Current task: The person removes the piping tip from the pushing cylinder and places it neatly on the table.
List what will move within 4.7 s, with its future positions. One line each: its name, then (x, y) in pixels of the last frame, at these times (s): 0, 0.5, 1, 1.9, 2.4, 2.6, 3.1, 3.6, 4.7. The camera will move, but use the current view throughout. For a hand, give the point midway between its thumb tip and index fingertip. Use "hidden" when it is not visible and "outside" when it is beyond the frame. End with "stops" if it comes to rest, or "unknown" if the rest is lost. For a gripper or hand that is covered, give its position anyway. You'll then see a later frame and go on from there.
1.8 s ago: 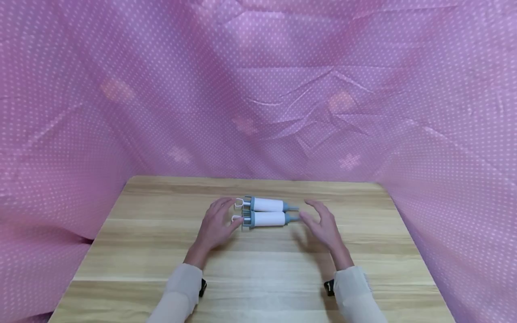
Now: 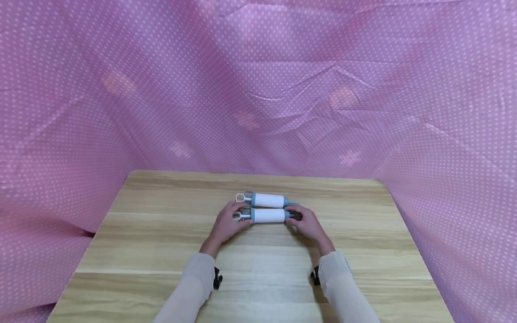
white piping syringe cylinder: (264, 215) (263, 216) (263, 215) (261, 210) (261, 209) (261, 208) (262, 208) (261, 208) (259, 205)
blue-gray screw collar ring: (288, 215) (287, 216) (287, 214) (287, 211) (288, 209) (288, 209) (289, 209) (289, 209) (287, 204)
blue-gray piping tip: (295, 215) (294, 217) (295, 214) (297, 211) (299, 209) (299, 209) (300, 210) (300, 212) (299, 205)
left hand: (247, 212) (247, 216) (246, 214) (245, 205) (244, 202) (244, 201) (245, 201) (243, 200) (241, 197)
right hand: (281, 214) (280, 216) (281, 214) (280, 208) (282, 205) (282, 205) (283, 207) (282, 209) (283, 198)

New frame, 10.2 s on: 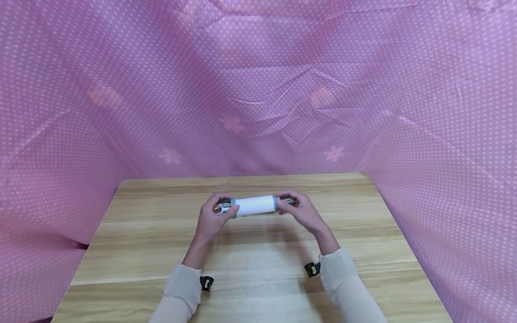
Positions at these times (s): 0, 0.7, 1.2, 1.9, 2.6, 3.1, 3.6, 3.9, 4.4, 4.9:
white piping syringe cylinder: (250, 206) (251, 213) (242, 218) (234, 216) (234, 221) (233, 222) (233, 221) (237, 229) stops
left hand: (232, 202) (227, 205) (221, 207) (218, 212) (217, 217) (216, 218) (217, 216) (215, 214) (219, 203) (232, 201)

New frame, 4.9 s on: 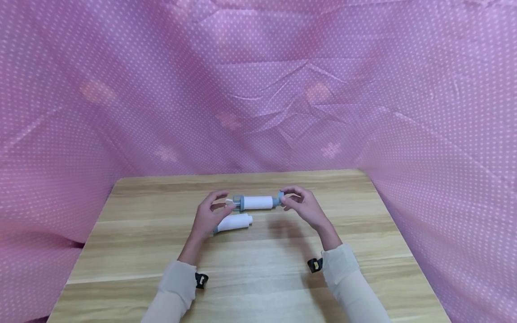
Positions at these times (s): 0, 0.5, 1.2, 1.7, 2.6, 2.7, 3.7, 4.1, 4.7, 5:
blue-gray screw collar ring: (281, 198) (276, 199) (269, 204) (264, 204) stops
left hand: (228, 199) (239, 197) (253, 198) (258, 202) (259, 203) stops
right hand: (277, 195) (273, 197) (265, 203) (262, 206) (261, 207) (261, 208) (269, 208) stops

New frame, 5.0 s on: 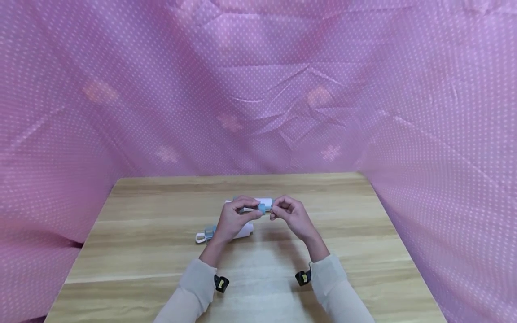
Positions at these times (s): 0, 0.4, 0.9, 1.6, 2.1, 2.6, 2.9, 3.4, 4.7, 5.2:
blue-gray screw collar ring: (263, 208) (262, 206) (264, 207) (265, 208) (265, 207) (264, 205) (264, 206) (267, 206) (281, 201) (285, 203)
blue-gray piping tip: (269, 209) (268, 207) (268, 207) (261, 207) (259, 207) (259, 206) (258, 206) (260, 207) (269, 205) (273, 206)
right hand: (269, 208) (268, 206) (268, 206) (267, 207) (265, 207) (264, 206) (262, 202) (262, 204) (278, 199) (280, 201)

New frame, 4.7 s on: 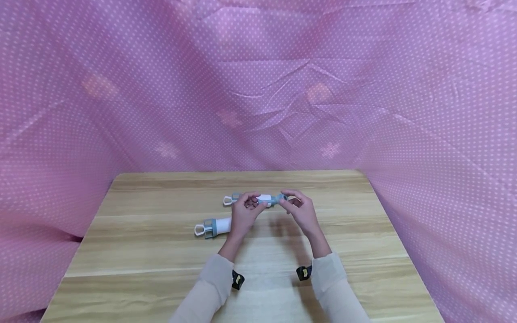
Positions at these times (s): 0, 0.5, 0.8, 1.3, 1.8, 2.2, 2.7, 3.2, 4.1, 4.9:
blue-gray screw collar ring: (280, 198) (284, 201) (286, 201) (289, 205) (292, 210) (294, 213) (295, 216) (291, 215) stops
blue-gray piping tip: (268, 202) (272, 203) (273, 204) (276, 206) (279, 210) (280, 214) (279, 218) stops
left hand: (260, 199) (263, 202) (265, 202) (268, 205) (270, 208) (272, 212) (272, 215) (272, 214) (271, 214) (273, 209)
right hand: (277, 196) (279, 199) (281, 200) (284, 203) (287, 207) (288, 211) (290, 213) (286, 214) (285, 213) (289, 204)

